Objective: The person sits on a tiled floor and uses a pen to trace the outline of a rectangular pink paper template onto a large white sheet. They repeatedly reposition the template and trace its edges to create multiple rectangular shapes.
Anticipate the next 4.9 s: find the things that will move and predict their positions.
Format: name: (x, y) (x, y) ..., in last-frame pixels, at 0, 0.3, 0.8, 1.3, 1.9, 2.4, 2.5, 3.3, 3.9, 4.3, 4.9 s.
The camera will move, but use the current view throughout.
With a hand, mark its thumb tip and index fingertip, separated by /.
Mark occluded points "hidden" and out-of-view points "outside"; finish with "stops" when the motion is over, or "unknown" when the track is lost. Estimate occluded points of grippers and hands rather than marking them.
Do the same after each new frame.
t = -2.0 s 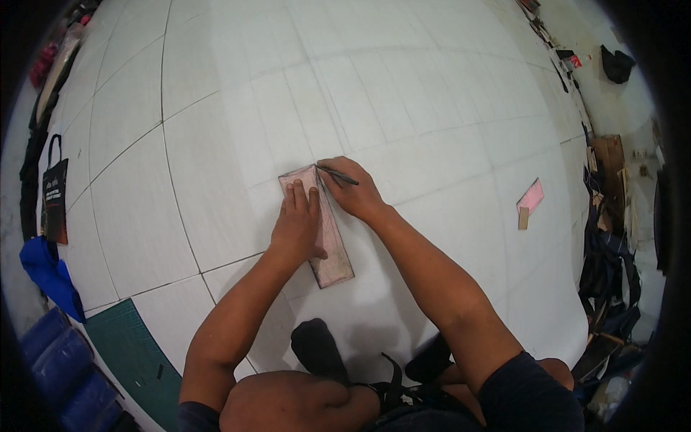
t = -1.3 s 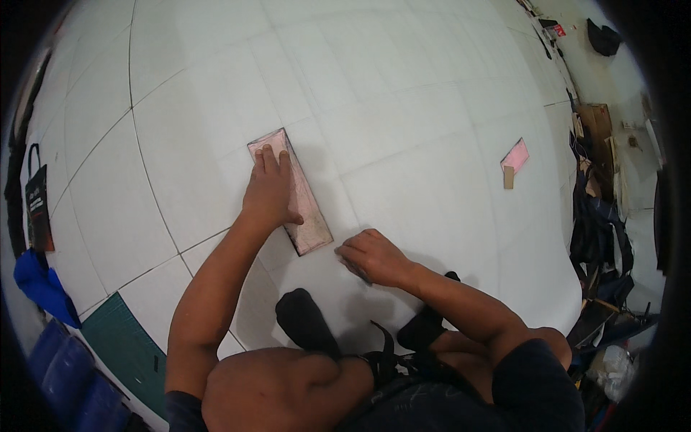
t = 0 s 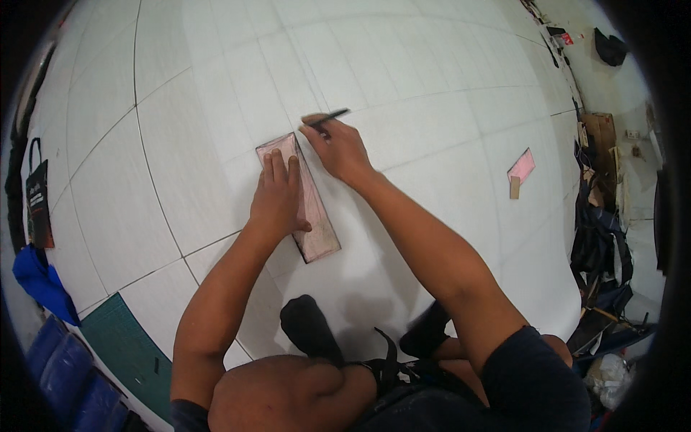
long pink rectangular template: (301, 198) (301, 196) (302, 195) (301, 194) (299, 196) (325, 184) (334, 180) stops
black pen: (327, 118) (355, 250) (334, 261) (360, 259) (378, 240) (361, 250) (363, 245) (367, 243) (368, 243) (368, 244) (381, 194)
left hand: (304, 229)/(291, 157) (306, 228)/(289, 156) (303, 225)/(289, 155) (303, 226)/(288, 154) (304, 223)/(288, 155) (332, 210)/(303, 158) (340, 203)/(312, 153) (323, 199)/(304, 152) (329, 208)/(303, 150) (331, 212)/(303, 149) (327, 217)/(321, 146)
right hand: (306, 133)/(309, 127) (329, 252)/(330, 245) (318, 266)/(316, 259) (340, 257)/(341, 250) (357, 241)/(357, 235) (351, 245)/(351, 230) (352, 241)/(353, 225) (354, 239)/(356, 224) (356, 239)/(356, 223) (357, 238)/(357, 223) (367, 187)/(366, 166)

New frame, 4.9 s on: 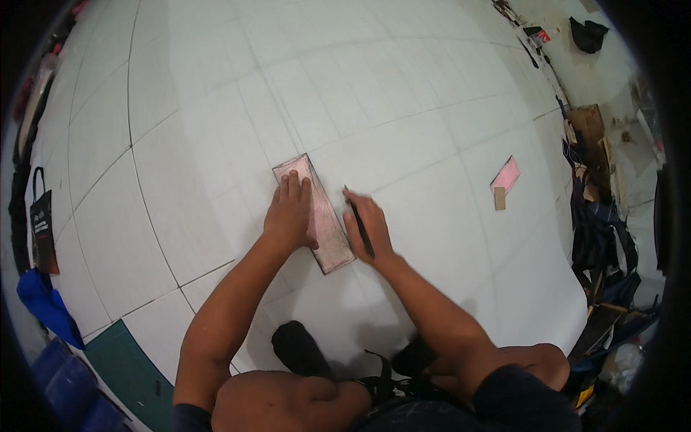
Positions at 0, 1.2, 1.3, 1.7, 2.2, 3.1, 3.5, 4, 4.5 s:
long pink rectangular template: (316, 213) (315, 213) (313, 213) (313, 214) (314, 213) (315, 213) (317, 213) (315, 213) (306, 186)
black pen: (360, 222) (374, 276) (374, 275) (324, 192) (363, 263) (381, 261) (379, 265) (344, 289) (462, 200)
left hand: (311, 247)/(300, 180) (310, 246)/(301, 178) (310, 246)/(300, 177) (308, 247)/(300, 178) (311, 245)/(302, 178) (311, 245)/(302, 177) (313, 244)/(304, 177) (313, 244)/(304, 179) (300, 210)/(290, 163)
right hand: (345, 217)/(343, 197) (363, 269)/(358, 259) (363, 271)/(360, 262) (328, 212)/(339, 211) (338, 266)/(339, 258) (364, 263)/(363, 259) (360, 265)/(361, 258) (331, 275)/(329, 265) (443, 194)/(443, 181)

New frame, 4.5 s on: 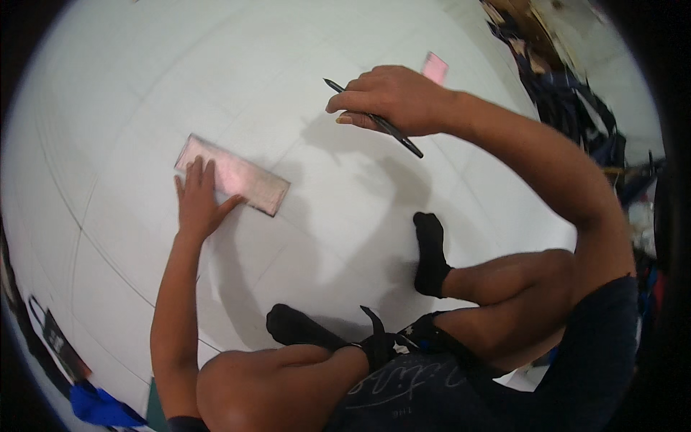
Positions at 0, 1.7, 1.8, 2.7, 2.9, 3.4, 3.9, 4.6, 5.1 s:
long pink rectangular template: (232, 175) (216, 190) (224, 184) (276, 172) (272, 170) stops
black pen: (374, 118) (407, 111) (420, 114) (322, 198) stops
left hand: (237, 199)/(208, 162) (224, 206)/(186, 188) (230, 201)/(191, 184) (275, 184)/(243, 156) (271, 183)/(236, 154) (266, 180)/(230, 154) (264, 182)/(228, 154) (263, 180)/(227, 152) (281, 179)/(246, 144)
right hand: (349, 120)/(343, 108) (410, 112)/(402, 109) (418, 117)/(410, 113) (309, 203)/(298, 187) (306, 199)/(294, 183) (303, 197)/(292, 180) (302, 196)/(291, 178) (305, 201)/(296, 182) (306, 201)/(299, 184)

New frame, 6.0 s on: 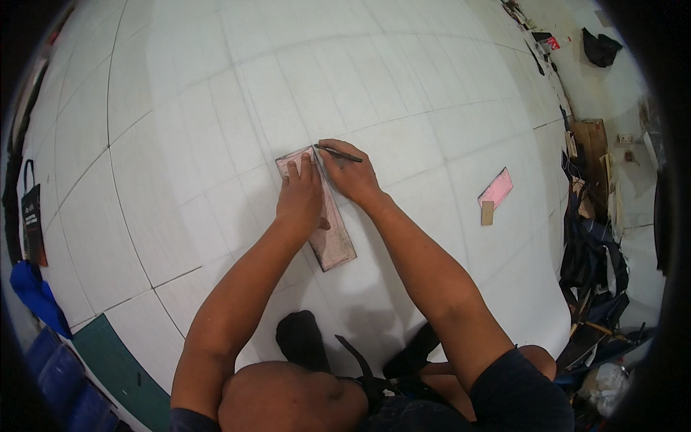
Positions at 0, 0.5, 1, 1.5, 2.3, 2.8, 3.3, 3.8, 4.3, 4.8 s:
long pink rectangular template: (322, 208) (319, 207) (318, 208) (319, 208) (318, 206) (317, 206) (317, 205) (315, 206) (323, 202) (349, 189)
black pen: (339, 153) (358, 249) (366, 195) (328, 161) (356, 265) (364, 264) (356, 271) (459, 226) (348, 276) (377, 257)
left hand: (323, 228)/(310, 162) (320, 226)/(309, 159) (319, 226)/(306, 159) (320, 226)/(308, 160) (318, 224)/(307, 156) (320, 225)/(306, 157) (322, 225)/(306, 156) (320, 224)/(304, 159) (325, 223)/(302, 175) (339, 198)/(324, 161)
right hand: (323, 153)/(323, 142) (355, 243)/(346, 230) (348, 201)/(348, 192) (320, 161)/(319, 149) (338, 270)/(337, 262) (346, 267)/(346, 261) (343, 272)/(344, 266) (450, 213)/(447, 201) (339, 273)/(339, 258) (366, 252)/(369, 238)

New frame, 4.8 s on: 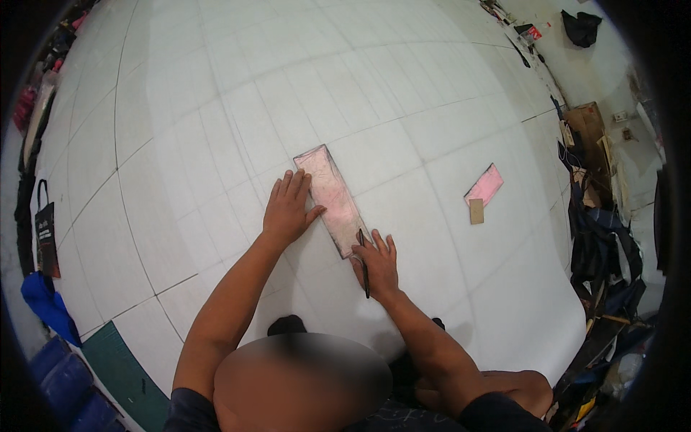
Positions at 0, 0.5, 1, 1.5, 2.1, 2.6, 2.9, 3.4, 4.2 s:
black pen: (364, 264) (364, 266) (364, 264) (363, 266) (368, 261) (349, 145) (346, 151) (383, 250) (349, 178)
left hand: (323, 209)/(306, 176) (321, 213)/(305, 175) (323, 214)/(303, 173) (329, 227)/(302, 173) (339, 236)/(323, 176) (336, 238)/(325, 171) unknown
right hand: (353, 259)/(354, 246) (354, 263)/(353, 250) (354, 260)/(354, 247) (353, 263)/(351, 249) (358, 259)/(358, 241) (334, 144)/(334, 139) (332, 152)/(331, 147) (372, 245)/(367, 236) (344, 193)/(354, 194)

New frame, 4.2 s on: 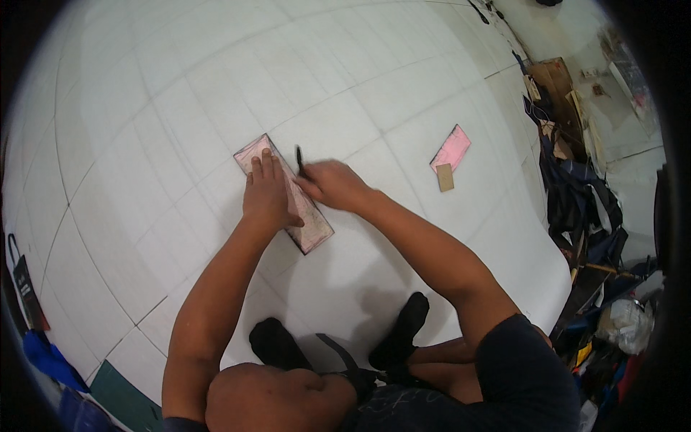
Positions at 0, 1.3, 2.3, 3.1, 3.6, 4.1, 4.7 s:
long pink rectangular template: (288, 194) (286, 195) (281, 195) (291, 196) (291, 196) (288, 195) (324, 175)
black pen: (300, 163) (362, 227) (357, 218) (408, 187) (361, 210) (407, 208) (435, 215)
left hand: (296, 226)/(271, 158) (296, 225)/(270, 158) (297, 226)/(276, 182) (188, 159)/(181, 132) (209, 222)/(192, 185) (267, 233)/(239, 188) (324, 202)/(297, 159)
right hand: (297, 181)/(308, 179) (342, 234)/(342, 230) (355, 217)/(342, 208) (404, 199)/(404, 185) (362, 225)/(359, 212) (402, 214)/(399, 205) (426, 222)/(424, 209)

